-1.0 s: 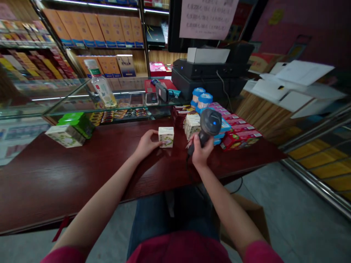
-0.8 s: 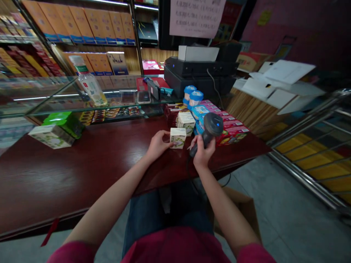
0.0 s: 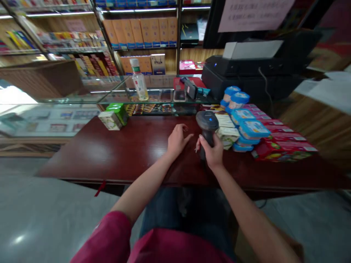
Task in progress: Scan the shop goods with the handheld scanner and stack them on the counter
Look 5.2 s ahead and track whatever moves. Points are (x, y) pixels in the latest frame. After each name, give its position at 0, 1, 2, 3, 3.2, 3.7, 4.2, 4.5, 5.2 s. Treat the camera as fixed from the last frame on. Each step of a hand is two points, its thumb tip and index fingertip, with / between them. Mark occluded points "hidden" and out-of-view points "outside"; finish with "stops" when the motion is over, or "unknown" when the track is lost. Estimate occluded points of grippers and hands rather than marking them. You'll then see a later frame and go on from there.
handheld barcode scanner: (207, 128) (166, 128) (168, 129) (162, 134) (168, 128) (177, 122) (225, 126) (260, 133) (229, 130)
white and green small box: (110, 121) (137, 123) (148, 121) (146, 118) (147, 121) (145, 119) (188, 130) (214, 146) (212, 140)
left hand: (189, 134)/(186, 129) (139, 128)/(132, 121) (149, 127)/(149, 119) (148, 120)/(148, 118) (148, 126)/(149, 121) (147, 126)/(142, 119) (185, 135)/(182, 129) (207, 151)/(205, 141) (210, 148)/(209, 139)
right hand: (198, 135)/(201, 139) (163, 136)/(163, 129) (166, 137)/(164, 132) (161, 145)/(162, 138) (165, 138)/(166, 133) (172, 131)/(176, 128) (210, 134)/(217, 132) (238, 141)/(248, 138) (210, 140)/(218, 138)

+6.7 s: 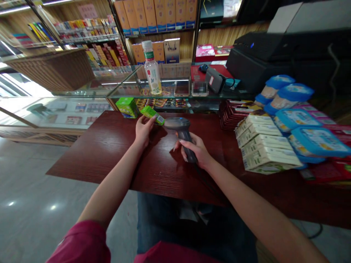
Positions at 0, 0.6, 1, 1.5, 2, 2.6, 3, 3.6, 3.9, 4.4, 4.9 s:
handheld barcode scanner: (182, 131) (193, 124) (267, 109) (316, 125) (201, 123) (182, 128) (182, 128) (187, 128) (203, 120) (291, 135) (330, 139)
bright green box: (152, 115) (155, 117) (178, 126) (234, 125) (232, 122) stops
bright green box: (126, 109) (126, 109) (126, 109) (126, 109) (126, 109) (125, 107) (154, 113) (157, 115) (161, 118) (179, 130) (231, 131)
left hand: (155, 116)/(152, 115) (161, 123)/(149, 116) (175, 131)/(170, 123) (222, 131)/(221, 124) (168, 120)/(166, 110) (135, 113)/(120, 109) (158, 114)/(155, 115) (162, 120)/(156, 115) (166, 126)/(156, 116) (181, 139)/(177, 123) (223, 137)/(217, 129)
right hand: (179, 140)/(178, 136) (188, 132)/(190, 129) (249, 119)/(251, 114) (296, 133)/(295, 134) (199, 126)/(199, 128) (185, 139)/(181, 135) (186, 141)/(182, 135) (188, 138)/(184, 132) (199, 132)/(199, 126) (268, 153)/(271, 147) (300, 159)/(303, 148)

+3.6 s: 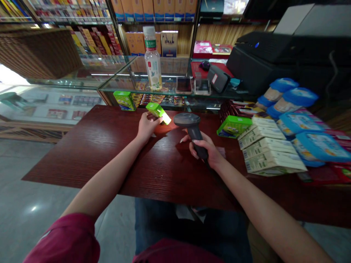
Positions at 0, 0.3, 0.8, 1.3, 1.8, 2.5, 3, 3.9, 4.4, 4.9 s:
handheld barcode scanner: (192, 129) (210, 121) (311, 143) outside (222, 122) (175, 122) (171, 125) (220, 119) (313, 144) (324, 169)
bright green box: (159, 113) (162, 116) (182, 131) (235, 133) (240, 130) stops
bright green box: (124, 101) (124, 101) (124, 101) (124, 101) (124, 101) (123, 99) (138, 109) (156, 119) (228, 145) (247, 144)
left hand: (162, 118)/(155, 113) (166, 125)/(155, 114) (184, 140)/(179, 122) (225, 139)/(220, 130) (184, 125)/(183, 117) (132, 101)/(117, 98) (142, 110)/(133, 108) (159, 126)/(154, 115) (218, 151)/(218, 130) (235, 149)/(241, 126)
right hand: (193, 141)/(188, 134) (206, 134)/(205, 127) (285, 160)/(287, 154) (320, 169)/(321, 157) (216, 134)/(213, 129) (174, 129)/(172, 129) (164, 134)/(169, 133) (211, 127)/(213, 127) (277, 161)/(303, 142) (288, 182)/(302, 173)

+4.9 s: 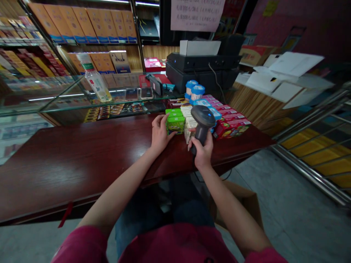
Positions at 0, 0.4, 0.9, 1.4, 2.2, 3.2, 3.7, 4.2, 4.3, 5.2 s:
handheld barcode scanner: (202, 123) (220, 133) (174, 127) (132, 126) (131, 126) (131, 127) (133, 127) (140, 118) (147, 118) (214, 128)
white and green small box: hidden hidden (192, 125) (192, 125) (192, 125) (192, 125) (192, 125) (192, 125) (192, 125) (182, 139)
white and green small box: (190, 131) (196, 133) (141, 137) (107, 127) (103, 127) (88, 133) (70, 120) (67, 117) stops
left hand: (175, 131)/(169, 114) (195, 136)/(198, 122) (134, 140)/(133, 134) (101, 128)/(95, 126) (99, 129)/(90, 123) (99, 136)/(74, 131) (80, 125)/(64, 124) (80, 118)/(49, 119) (93, 118)/(68, 112) (177, 143)/(181, 133)
right hand: (192, 136)/(198, 129) (208, 144)/(213, 141) (171, 143)/(174, 137) (132, 130)/(134, 131) (132, 133)/(134, 133) (131, 133)/(134, 133) (132, 131)/(134, 133) (137, 133)/(141, 127) (144, 133)/(148, 125) (201, 138)/(208, 134)

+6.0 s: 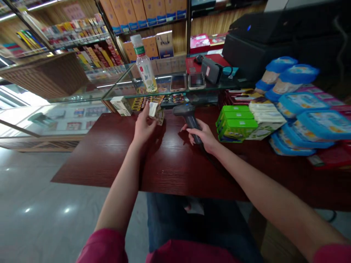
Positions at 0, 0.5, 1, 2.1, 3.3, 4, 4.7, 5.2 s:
handheld barcode scanner: (188, 117) (188, 118) (183, 122) (183, 124) (320, 148) outside (184, 114) (186, 116)
white and green small box: (155, 113) (159, 115) (153, 114) (117, 114) (117, 110) stops
white and green small box: (266, 125) (266, 125) (266, 125) (266, 125) (267, 126) (259, 151) (163, 112) (164, 115)
left hand: (157, 121)/(150, 104) (163, 120)/(162, 114) (157, 118)/(150, 116) (125, 118)/(113, 115) (270, 127)/(280, 99) (249, 152)/(260, 133) (158, 110)/(151, 102) (167, 118)/(161, 107)
right hand: (185, 130)/(187, 124) (186, 129)/(187, 126) (183, 135)/(184, 130) (181, 135)/(181, 132) (292, 162)/(295, 154) (309, 166)/(303, 144) (180, 126)/(185, 120) (184, 126)/(186, 124)

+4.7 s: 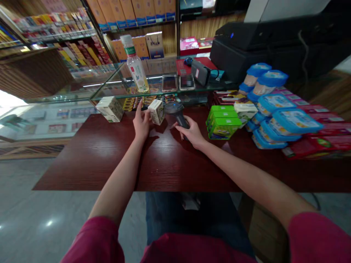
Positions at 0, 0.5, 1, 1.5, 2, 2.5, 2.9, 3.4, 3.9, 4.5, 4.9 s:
handheld barcode scanner: (177, 113) (179, 115) (170, 122) (174, 121) (177, 122) (175, 122) (177, 118) (261, 123) (296, 130) (299, 131) (212, 119)
white and green small box: (156, 112) (157, 114) (142, 110) (139, 113) (106, 123) (105, 117) stops
white and green small box: (245, 113) (245, 113) (245, 113) (245, 113) (245, 113) (245, 113) (245, 113) (245, 112) (245, 112) (248, 107) (170, 107)
left hand: (151, 110)/(144, 102) (160, 118)/(154, 107) (142, 109)/(143, 112) (143, 114)/(134, 112) (115, 125)/(100, 126) (114, 120)/(99, 118) (116, 119)/(95, 120) (219, 127)/(222, 102) (244, 120)/(252, 107) (240, 100)/(236, 90) (167, 98)/(164, 95)
right hand: (173, 125)/(178, 120) (177, 125)/(179, 123) (170, 135)/(172, 131) (172, 133)/(173, 130) (173, 132)/(173, 130) (172, 135)/(173, 129) (176, 138)/(175, 125) (242, 142)/(249, 133) (267, 149)/(275, 129) (268, 149)/(281, 134) (205, 143)/(208, 133)

